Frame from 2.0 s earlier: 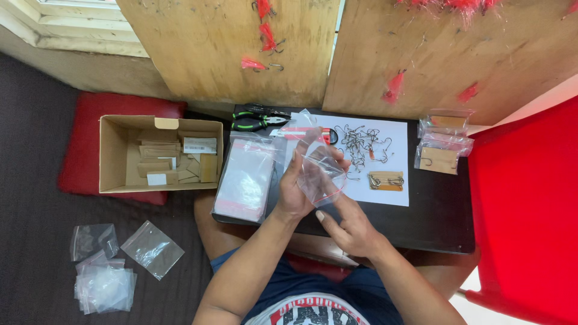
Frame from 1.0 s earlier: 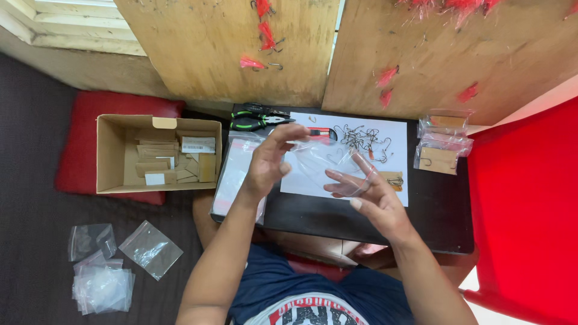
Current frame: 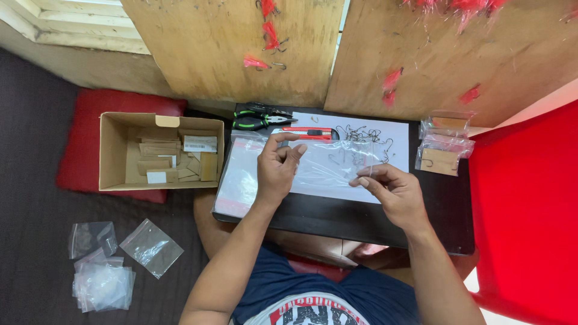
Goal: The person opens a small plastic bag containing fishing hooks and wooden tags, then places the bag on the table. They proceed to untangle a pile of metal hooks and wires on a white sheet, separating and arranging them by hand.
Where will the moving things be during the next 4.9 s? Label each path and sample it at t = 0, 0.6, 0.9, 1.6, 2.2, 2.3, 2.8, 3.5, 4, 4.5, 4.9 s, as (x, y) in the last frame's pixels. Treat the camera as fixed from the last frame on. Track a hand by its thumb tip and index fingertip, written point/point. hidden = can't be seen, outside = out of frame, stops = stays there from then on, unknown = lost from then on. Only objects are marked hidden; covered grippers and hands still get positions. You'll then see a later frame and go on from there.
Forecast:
clear plastic zip bag: (333, 164) (341, 165) (353, 192) (332, 157) (333, 187) (334, 188) (340, 186) (329, 175) (329, 175) (332, 175) (337, 176)
left hand: (303, 148)/(298, 141) (315, 165)/(311, 160) (338, 186)/(338, 170) (298, 154)/(299, 150) (347, 203)/(343, 154) (349, 211)/(345, 157) (360, 209)/(351, 155) (345, 194)/(328, 140) (345, 195)/(330, 139) (347, 197)/(335, 145) (351, 198)/(343, 147)
right hand: (358, 180)/(357, 174) (407, 155)/(406, 151) (344, 163)/(341, 160) (373, 166)/(366, 163) (338, 189)/(336, 183) (339, 191)/(337, 186) (347, 190)/(344, 183) (388, 181)/(387, 171) (389, 184)/(387, 176) (388, 187)/(385, 179) (388, 189)/(387, 184)

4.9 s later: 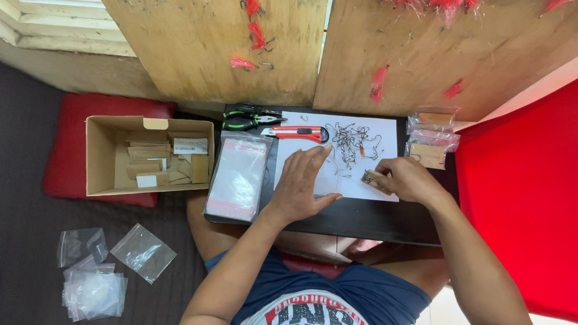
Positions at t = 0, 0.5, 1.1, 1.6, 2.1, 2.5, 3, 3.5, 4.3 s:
clear plastic zip bag: (327, 173) (340, 173) (340, 168) (344, 164) (338, 159) (336, 161) (326, 171) (341, 170) (339, 168)
cardboard card with fishing hooks: (377, 181) (360, 153) (351, 155) (346, 156) (343, 156) (337, 162) (330, 171) (333, 171) (338, 166)
left hand: (341, 195)/(332, 144) (353, 182)/(343, 137) (345, 170)/(340, 133) (340, 164)/(344, 137) (327, 148)/(327, 139) (330, 148)/(333, 145) (333, 153)/(336, 149) (347, 157)/(346, 154) (305, 152)/(325, 132)
right hand: (378, 184)/(377, 179) (358, 150)/(364, 150) (344, 155)/(352, 158) (333, 159)/(339, 161) (346, 156)/(353, 155) (341, 162)/(343, 157) (336, 164)/(334, 162) (330, 168)/(330, 171) (346, 157)/(350, 164)

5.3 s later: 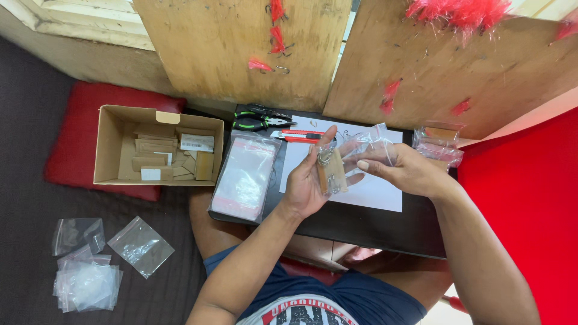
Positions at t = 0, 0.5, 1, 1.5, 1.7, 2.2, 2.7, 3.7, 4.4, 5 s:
clear plastic zip bag: (352, 161) (348, 165) (348, 165) (357, 148) (355, 142) (347, 156) (349, 161) (347, 169) stops
cardboard card with fishing hooks: (331, 171) (328, 175) (328, 174) (343, 169) (340, 166) (343, 172) (342, 182) stops
left hand: (313, 146)/(334, 127) (331, 162)/(339, 131) (336, 162)/(345, 135) (346, 169)/(346, 161) (345, 165)/(342, 160) (340, 169)/(340, 165) (335, 166)/(337, 168) (339, 176)/(338, 169) (333, 179)/(335, 172) (338, 186)/(338, 177)
right hand: (346, 165)/(335, 163) (365, 173)/(353, 181) (368, 181)/(354, 187) (384, 137)/(391, 108) (361, 170)/(366, 147) (351, 172)/(351, 166) (353, 176)/(352, 171) (352, 178)/(348, 172) (339, 202)/(347, 177) (345, 188)/(345, 180)

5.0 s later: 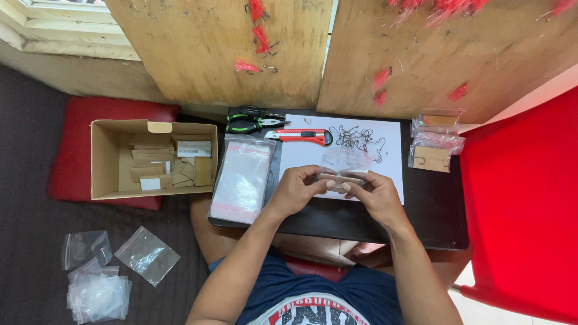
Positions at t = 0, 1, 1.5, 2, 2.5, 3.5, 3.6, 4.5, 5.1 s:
clear plastic zip bag: (343, 170) (338, 178) (336, 176) (339, 172) (337, 182) stops
left hand: (335, 185)/(335, 175) (330, 182)/(329, 172) (324, 177)/(326, 169) (324, 176)/(326, 166) (326, 180)/(328, 170) (334, 182)/(332, 172) stops

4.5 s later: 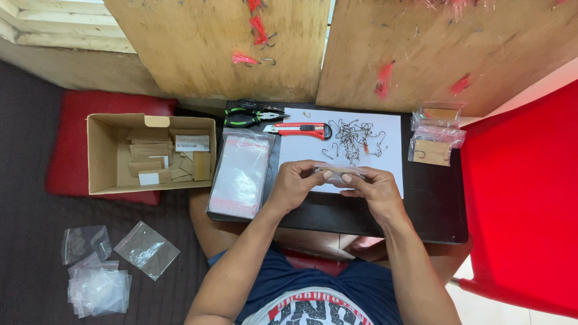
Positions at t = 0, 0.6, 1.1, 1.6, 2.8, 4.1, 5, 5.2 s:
clear plastic zip bag: (338, 175) (337, 176) (335, 167) (332, 183) (339, 189) stops
cardboard card with fishing hooks: (338, 175) (337, 176) (336, 169) (333, 183) (339, 188) stops
left hand: (332, 173)/(330, 166) (331, 174)/(332, 166) (331, 173)/(326, 167) (335, 182)/(331, 174) (339, 189)/(338, 181) (341, 189)/(341, 183) (343, 193)/(343, 186) (341, 188)/(341, 180)

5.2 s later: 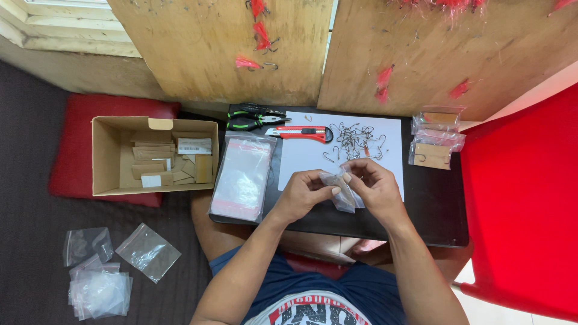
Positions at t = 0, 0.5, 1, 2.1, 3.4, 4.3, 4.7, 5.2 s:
clear plastic zip bag: (343, 191) (338, 186) (332, 183) (329, 182) (322, 176) (329, 175) (334, 176) (340, 178)
cardboard card with fishing hooks: (344, 190) (340, 186) (334, 182) (330, 181) (324, 177) (329, 176) (334, 176) (340, 178)
left hand: (343, 191)/(342, 183) (340, 188)/(338, 179) (333, 184)/(331, 175) (327, 183)/(325, 176) (319, 180)/(315, 173) (330, 180)/(321, 174) (326, 170)/(326, 163) (329, 174)/(329, 166)
right hand: (342, 173)/(342, 166) (343, 178)/(342, 177) (343, 180)/(342, 178) (344, 185)/(344, 184) (347, 180)/(347, 179) (345, 175)/(344, 171) (348, 171)/(348, 168) (354, 173)/(355, 167)

